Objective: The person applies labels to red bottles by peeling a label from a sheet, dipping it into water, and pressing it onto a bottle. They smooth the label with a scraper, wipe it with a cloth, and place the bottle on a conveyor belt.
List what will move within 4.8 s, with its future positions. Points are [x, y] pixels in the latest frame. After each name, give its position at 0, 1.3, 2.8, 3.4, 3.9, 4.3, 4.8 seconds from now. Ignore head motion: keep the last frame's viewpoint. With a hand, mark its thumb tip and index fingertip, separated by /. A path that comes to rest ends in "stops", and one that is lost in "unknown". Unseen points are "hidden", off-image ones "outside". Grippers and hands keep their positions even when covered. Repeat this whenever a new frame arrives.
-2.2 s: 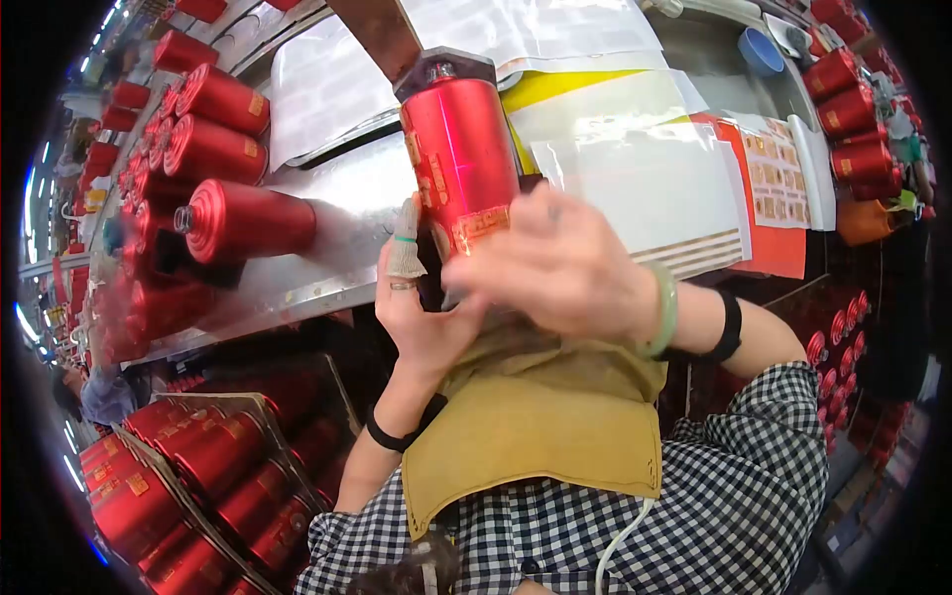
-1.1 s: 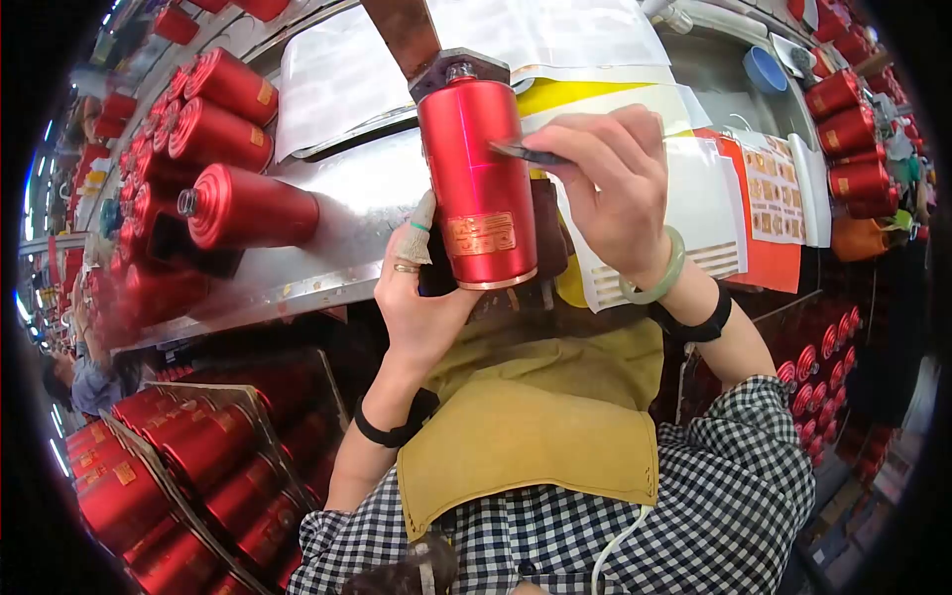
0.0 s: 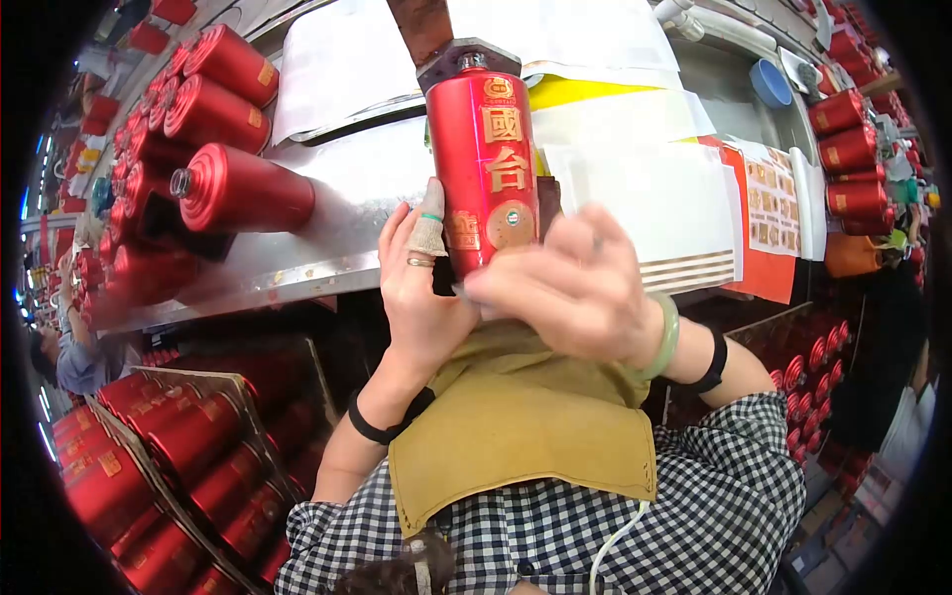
dark flat scraper: [469, 290] [623, 213] [612, 206] [542, 221] [507, 89] [492, 68] [474, 237]
left hand: [490, 267]/[441, 196] [496, 259]/[527, 235] [505, 258]/[514, 219] [496, 265]/[462, 212] [493, 264]/[454, 211] [481, 266]/[429, 197] [498, 265]/[424, 184]
right hand: [514, 297]/[485, 285] [622, 213]/[638, 191] [616, 193]/[630, 166] [577, 225]/[567, 200] [551, 114]/[530, 94] [529, 101]/[511, 72] [523, 269]/[492, 257]

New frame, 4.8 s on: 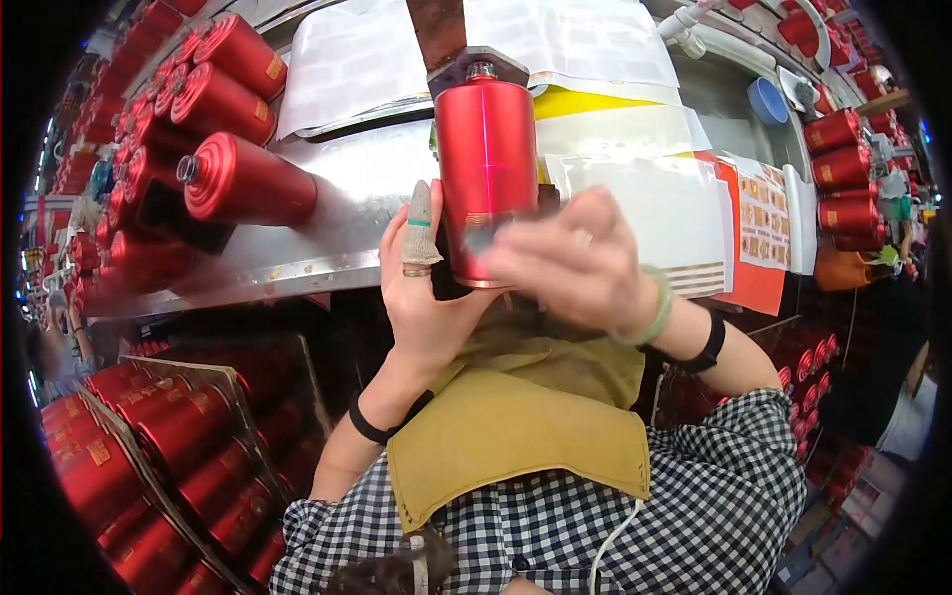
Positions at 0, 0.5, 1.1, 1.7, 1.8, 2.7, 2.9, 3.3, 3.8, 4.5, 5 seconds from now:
red bottle: [486, 176] [488, 179] [506, 178] [486, 178] [487, 177] [471, 177] stops
dark flat scraper: [482, 238] [527, 149] [652, 278] [681, 147] [686, 110] [477, 10] [533, 17] [591, 35] [638, 56] hidden hidden
large white cover sheet: [498, 37] [498, 37] [498, 37] [498, 37] [498, 37] outside outside stops
left hand: [500, 268]/[434, 185] [504, 272]/[450, 190] [518, 269]/[507, 186] [515, 274]/[513, 201] [515, 273]/[513, 202] [502, 273]/[503, 209] unknown
right hand: [526, 271]/[500, 258] [553, 170]/[542, 143] [607, 283]/[621, 250] [677, 147]/[674, 135] [682, 111]/[678, 102] outside outside/[497, 2] [705, 103]/[700, 107] [643, 63]/[622, 40] [662, 68]/[673, 74] [729, 78]/[724, 70]

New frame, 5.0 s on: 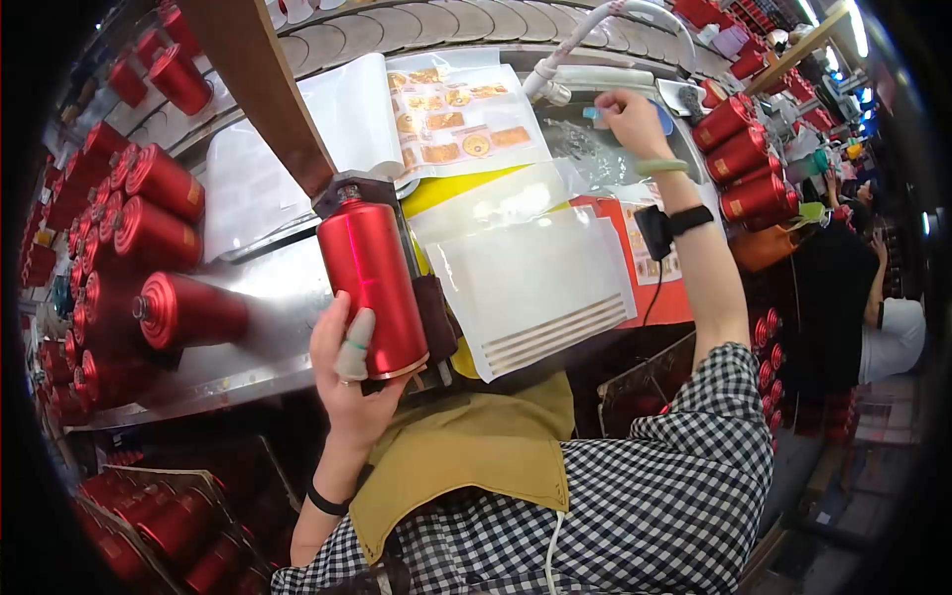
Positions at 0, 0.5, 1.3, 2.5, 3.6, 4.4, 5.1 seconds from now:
red bottle: [372, 287] [389, 259] [410, 242] [397, 252] stops
dark flat scraper: hidden [523, 200] [470, 186] [453, 199] [462, 241] [452, 274] [444, 303]
gold character label: [598, 113] [477, 214] [410, 225] [399, 236] stops
left hand: [416, 361]/[369, 311] [426, 333]/[348, 261] [422, 244]/[376, 200] [403, 250]/[363, 206] [397, 250]/[364, 210] unknown
right hand: [604, 113]/[600, 106] [483, 206]/[482, 196] [417, 192]/[441, 178] [396, 211]/[421, 197] [465, 225]/[452, 209] unknown

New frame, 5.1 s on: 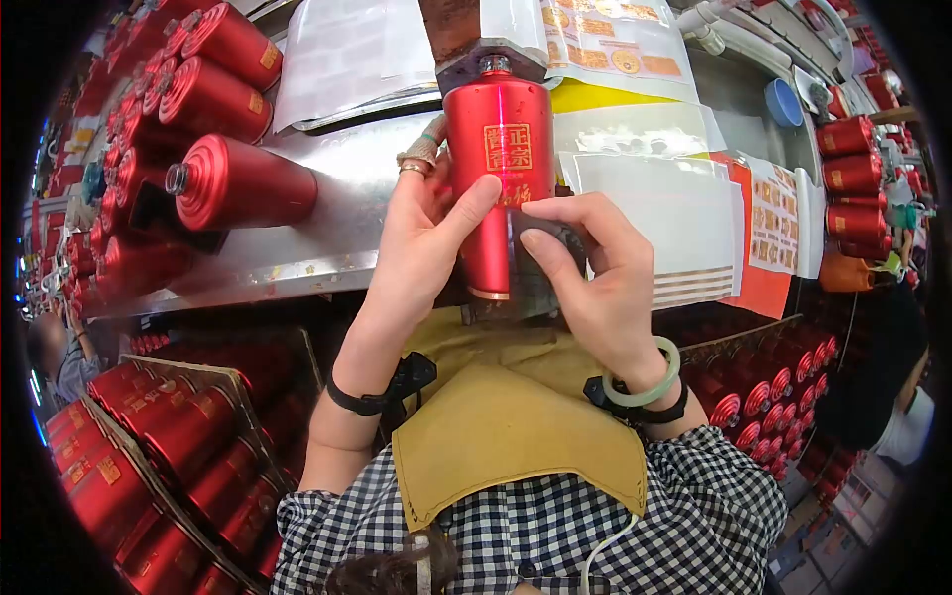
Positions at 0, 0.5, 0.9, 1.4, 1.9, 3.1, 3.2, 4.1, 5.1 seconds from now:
red bottle: [500, 184] [500, 184] [503, 182] [490, 188] [492, 186] [540, 221] [555, 246] [199, 301] [208, 252]
dark flat scraper: [543, 256] [584, 188] [582, 189] [461, 194] hidden [631, 90] [649, 111] [665, 249] [580, 251]
left hand: [499, 178]/[460, 116] [495, 172]/[443, 106] [492, 168]/[452, 106] [400, 147]/[426, 115] [367, 135]/[406, 115] [506, 154]/[497, 133] [534, 210]/[521, 166] [206, 287]/[165, 316] [276, 229]/[172, 267]
right hand: [535, 236]/[535, 213] [529, 183]/[543, 180] [523, 187]/[545, 180] [489, 186]/[449, 167] [536, 251]/[506, 242] [578, 103]/[620, 48] [608, 137]/[635, 94] [610, 235]/[617, 220] [525, 244]/[524, 226]

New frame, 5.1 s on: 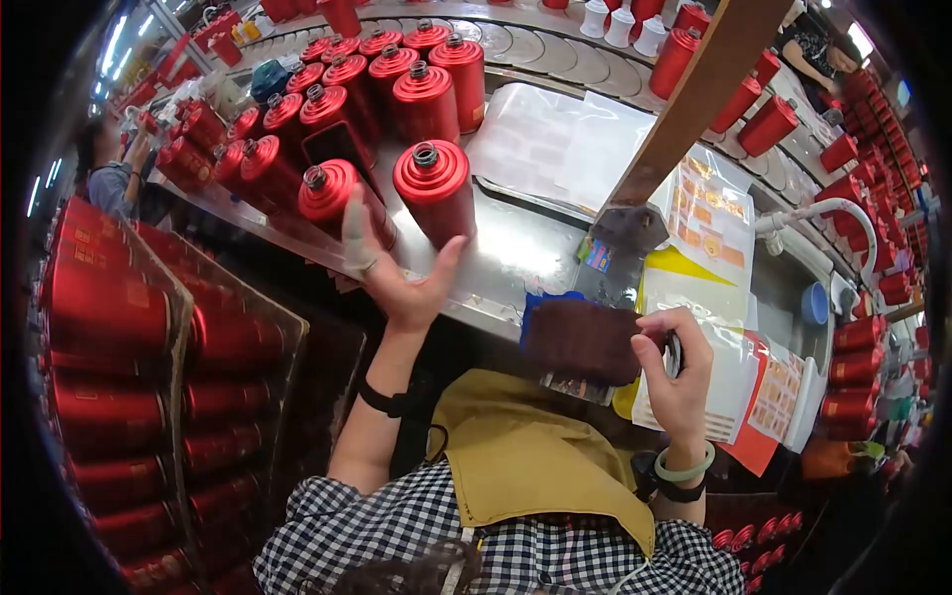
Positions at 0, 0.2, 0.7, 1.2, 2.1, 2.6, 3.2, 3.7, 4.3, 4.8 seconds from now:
red bottle: [437, 193] [436, 189] [629, 326] [635, 300] [630, 298] [632, 295] [583, 298] [572, 306] [563, 310] [564, 310]
dark flat scraper: [671, 354] [673, 367] [665, 358] [711, 336] hidden hidden [761, 305] hidden hidden hidden
wet white paper strip: [695, 293] [695, 293] [695, 293] [695, 293] [852, 475] hidden hidden hidden hidden hidden
left hand: [457, 236]/[357, 195] [472, 201]/[415, 167] [646, 289]/[638, 275] [646, 337]/[631, 254] [629, 338]/[625, 248] [627, 338]/[623, 247] [585, 360]/[562, 272] [571, 377]/[557, 281] [562, 385]/[550, 287] [562, 385]/[554, 286]
right hand: [637, 339]/[645, 327] [636, 352]/[644, 338] [638, 346]/[674, 296] [693, 325]/[693, 321] [873, 491]/[874, 490] [804, 451]/[822, 451] [759, 330]/[754, 289] [756, 361]/[746, 315] [746, 355]/[748, 305] [751, 345]/[749, 304]

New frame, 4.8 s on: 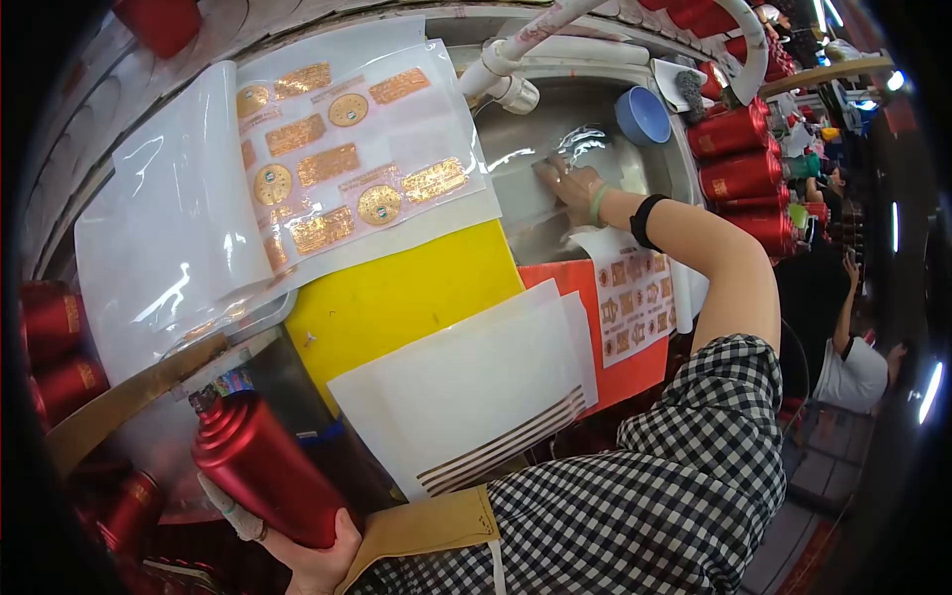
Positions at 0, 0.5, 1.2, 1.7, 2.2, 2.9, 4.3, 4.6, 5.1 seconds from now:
red bottle: [271, 470] [270, 468] [271, 469] [270, 464] [270, 453] [270, 459] [291, 472] stops
dark flat scraper: hidden hidden hidden hidden [567, 169] [598, 177] [464, 244] [493, 242] [547, 223]
wet white paper strip: [538, 193] [538, 198] [539, 198] [541, 193] [544, 181] [549, 178] [394, 300] [402, 269] [454, 317]
left hand: [340, 524]/[234, 493] [337, 521]/[232, 495] [338, 520]/[232, 490] [331, 513]/[223, 484] [333, 508]/[232, 471] [334, 509]/[211, 464] [363, 357]/[315, 289] [321, 309]/[281, 253] [292, 377]/[333, 355]
right hand: [567, 215]/[534, 165] [564, 230]/[538, 168] [567, 226]/[531, 169] [578, 208]/[547, 163] [579, 197]/[565, 153] [603, 196]/[595, 160] [493, 295]/[459, 238] [491, 282]/[460, 224] [489, 310]/[477, 301]

